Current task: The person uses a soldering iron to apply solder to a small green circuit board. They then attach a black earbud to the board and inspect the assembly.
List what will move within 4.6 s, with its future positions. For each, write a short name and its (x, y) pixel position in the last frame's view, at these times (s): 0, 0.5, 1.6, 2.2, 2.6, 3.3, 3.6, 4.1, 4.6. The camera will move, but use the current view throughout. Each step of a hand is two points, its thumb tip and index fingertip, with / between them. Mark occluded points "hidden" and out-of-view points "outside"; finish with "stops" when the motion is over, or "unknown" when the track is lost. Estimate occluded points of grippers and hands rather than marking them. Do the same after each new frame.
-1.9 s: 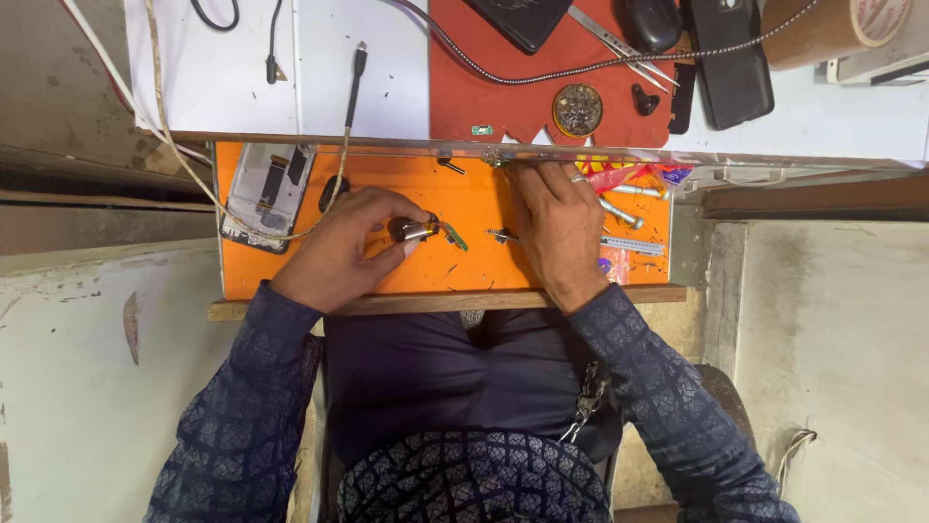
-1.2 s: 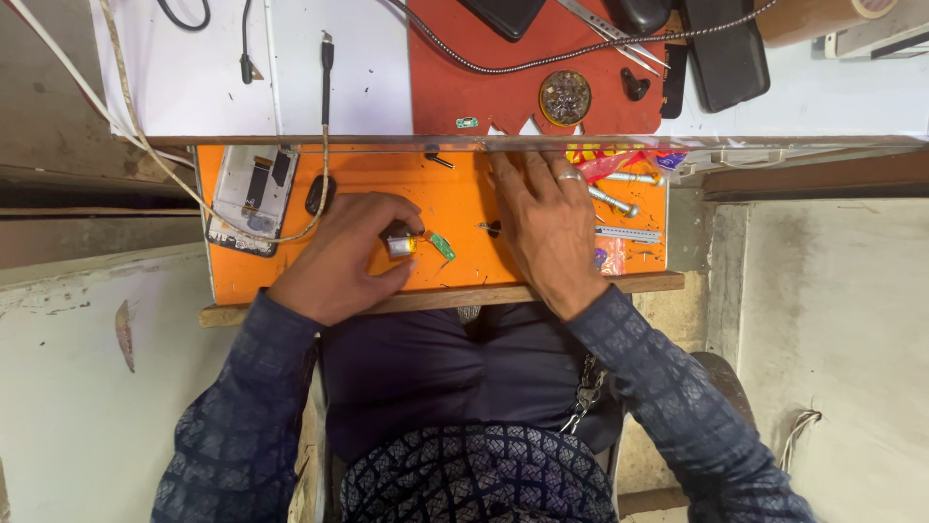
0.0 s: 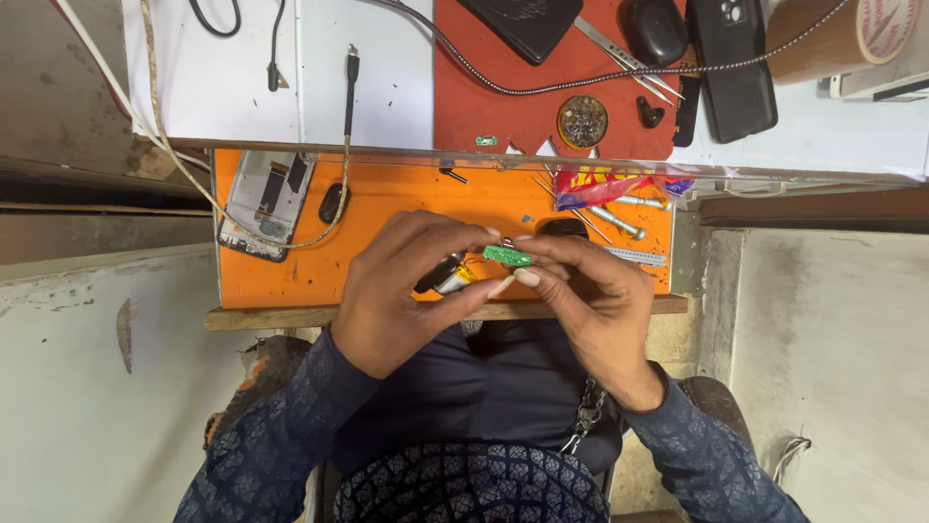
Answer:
small green circuit board with wired battery and black housing: (505, 257) (518, 268) (448, 142) stops
left hand: (491, 290)/(488, 233) (486, 280)/(501, 253) (425, 140)/(423, 157) (431, 144)/(423, 144) stops
right hand: (529, 274)/(529, 243) (543, 281)/(546, 260) outside unknown

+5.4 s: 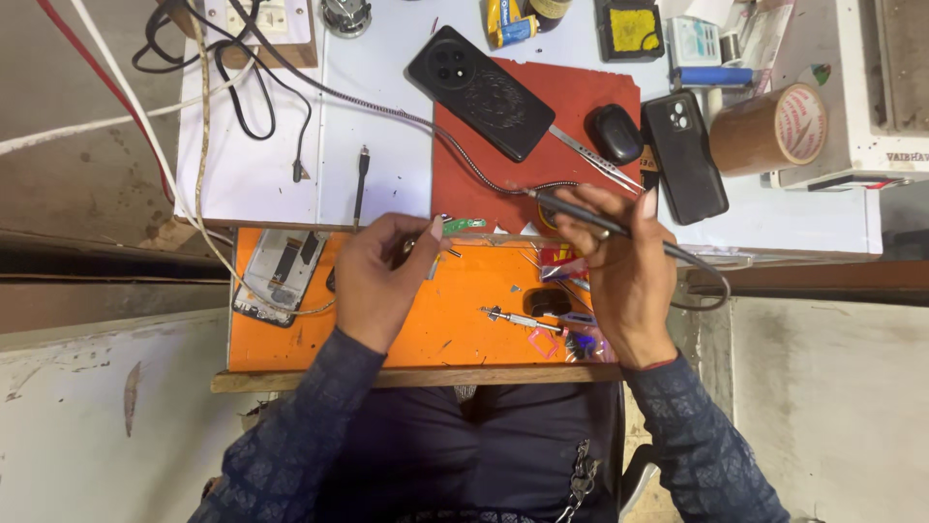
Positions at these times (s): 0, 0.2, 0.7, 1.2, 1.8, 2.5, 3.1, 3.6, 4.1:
small green circuit board with wired battery and black housing: (453, 227) (456, 234) (476, 301) (473, 313) (468, 323) stops
black corded soldering iron: (602, 222) (602, 215) (565, 344) (525, 378) (516, 384) (512, 380) stops
left hand: (434, 235)/(435, 236) (440, 235)/(443, 241) (460, 300)/(463, 299) (459, 312)/(458, 315) (458, 314)/(452, 323) stops
right hand: (649, 203)/(588, 195) (588, 218)/(587, 197) (549, 328)/(551, 320) (498, 352)/(510, 339) (490, 357)/(503, 349) (484, 357)/(497, 353) (482, 359)/(494, 353) stops

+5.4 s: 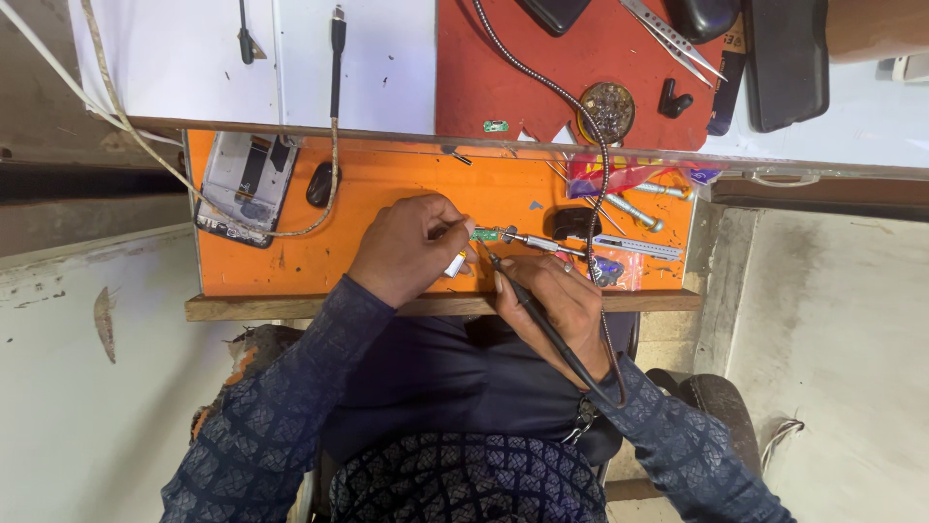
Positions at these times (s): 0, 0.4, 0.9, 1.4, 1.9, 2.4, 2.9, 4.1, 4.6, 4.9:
black corded soldering iron: (531, 305) (534, 303) (883, 229) (720, 201) (710, 229) (548, 307) (542, 303) stops
right hand: (501, 280)/(514, 273) (505, 278)/(516, 269) (832, 194)/(820, 215) (668, 164)/(674, 155) (664, 189)/(665, 184) (510, 277)/(524, 265) (504, 278)/(516, 266) stops

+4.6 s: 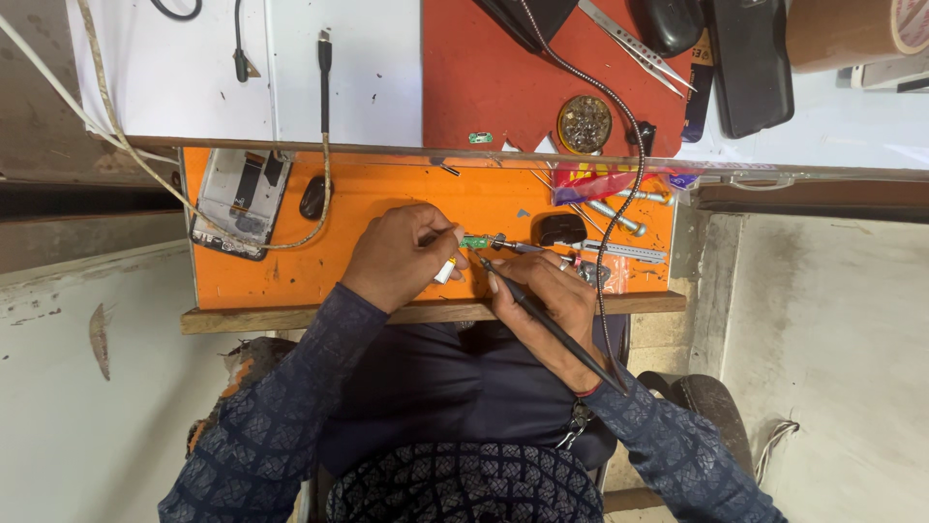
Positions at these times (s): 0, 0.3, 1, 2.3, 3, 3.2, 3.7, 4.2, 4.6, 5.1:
small green circuit board with wired battery and black housing: (475, 241) (475, 242) (476, 243) (474, 243) (474, 241) (474, 240) (473, 243) (490, 245) (511, 260) (534, 257)
black corded soldering iron: (530, 307) (530, 307) (529, 307) (529, 306) (530, 308) (532, 308) (541, 306) (573, 286) (596, 294) (634, 292)
left hand: (459, 231)/(454, 246) (458, 232)/(454, 246) (459, 232)/(455, 248) (458, 232)/(453, 247) (458, 233)/(453, 248) (457, 233)/(454, 246) (459, 234)/(454, 246) (473, 238)/(469, 248) (491, 252)/(490, 264) (506, 288)/(508, 243)
right hand: (491, 281)/(501, 273) (490, 282)/(500, 275) (493, 284)/(500, 276) (491, 282)/(498, 273) (494, 283)/(504, 277) (498, 283)/(507, 274) (511, 272)/(521, 258) (521, 265)/(537, 242) (534, 271)/(556, 255) (561, 277)/(596, 257)

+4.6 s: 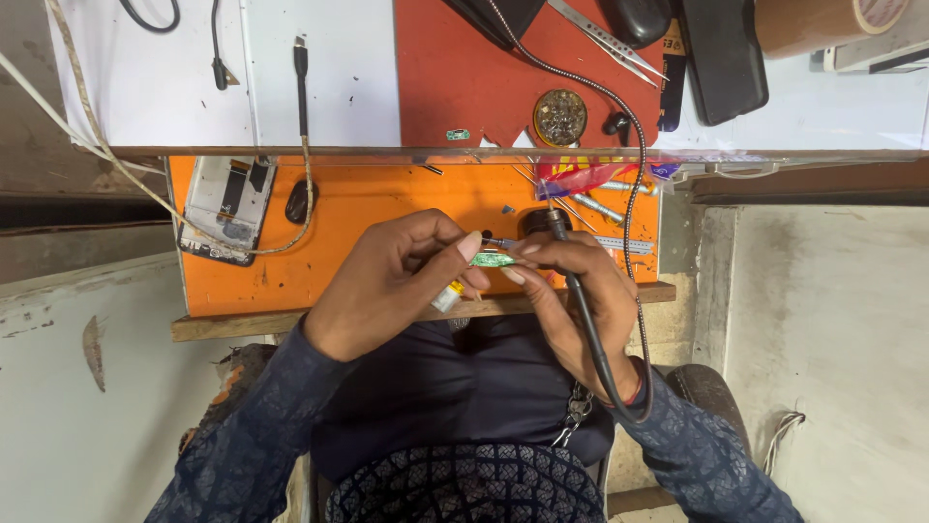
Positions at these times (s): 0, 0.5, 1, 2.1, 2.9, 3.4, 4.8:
small green circuit board with wired battery and black housing: (492, 260) (512, 256) (516, 266) (517, 271) (514, 269) stops
black corded soldering iron: (576, 291) (613, 287) (620, 293) (620, 295) (616, 295) stops
left hand: (471, 252)/(472, 265) (485, 286)/(485, 242) (484, 286)/(486, 250) (481, 293)/(486, 254) (478, 287)/(483, 252) stops
right hand: (516, 270)/(535, 253) (541, 274)/(574, 253) (549, 285)/(580, 266) (549, 292)/(583, 270) (549, 285)/(576, 270) (549, 284)/(579, 266) (541, 287)/(569, 263)

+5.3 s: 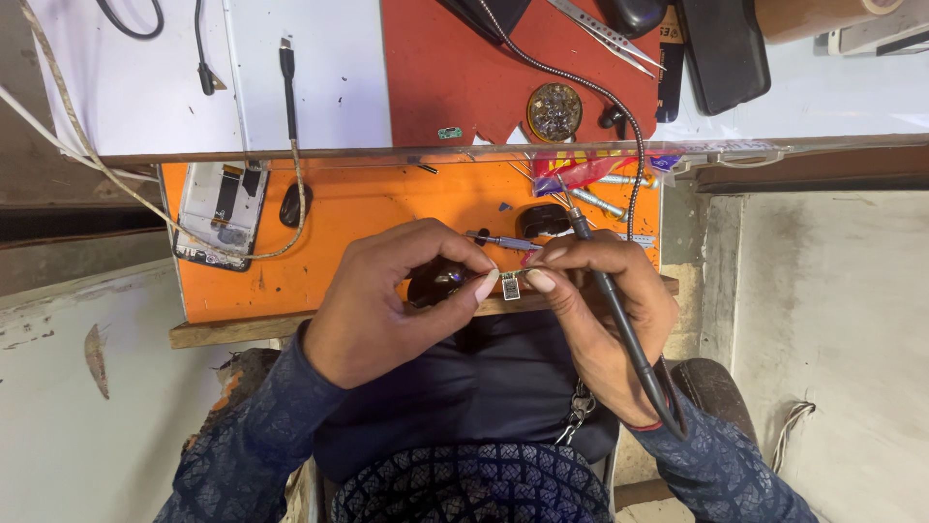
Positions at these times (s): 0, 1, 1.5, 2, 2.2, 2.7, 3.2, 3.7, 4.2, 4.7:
small green circuit board with wired battery and black housing: (509, 278) (506, 286) (505, 279) (477, 230) (462, 213) (467, 217) (453, 206) (452, 195) (450, 201) (445, 200)
black corded soldering iron: (607, 291) (599, 297) (604, 293) (696, 240) (836, 77) outside hidden hidden hidden hidden
left hand: (482, 289)/(479, 269) (494, 289)/(486, 285) (483, 281)/(490, 276) (457, 232)/(467, 233) (439, 219)/(443, 222) (447, 215)/(444, 226) (429, 202)/(436, 203) (425, 193)/(435, 198) (425, 200)/(432, 207) (421, 203)/(433, 208)
right hand: (541, 278)/(562, 259) (531, 281)/(548, 265) (536, 274)/(554, 258) (681, 190)/(682, 171) (800, 23)/(800, 15) outside outside (457, 280)/(478, 168) (408, 394)/(405, 341) (480, 303)/(479, 280)

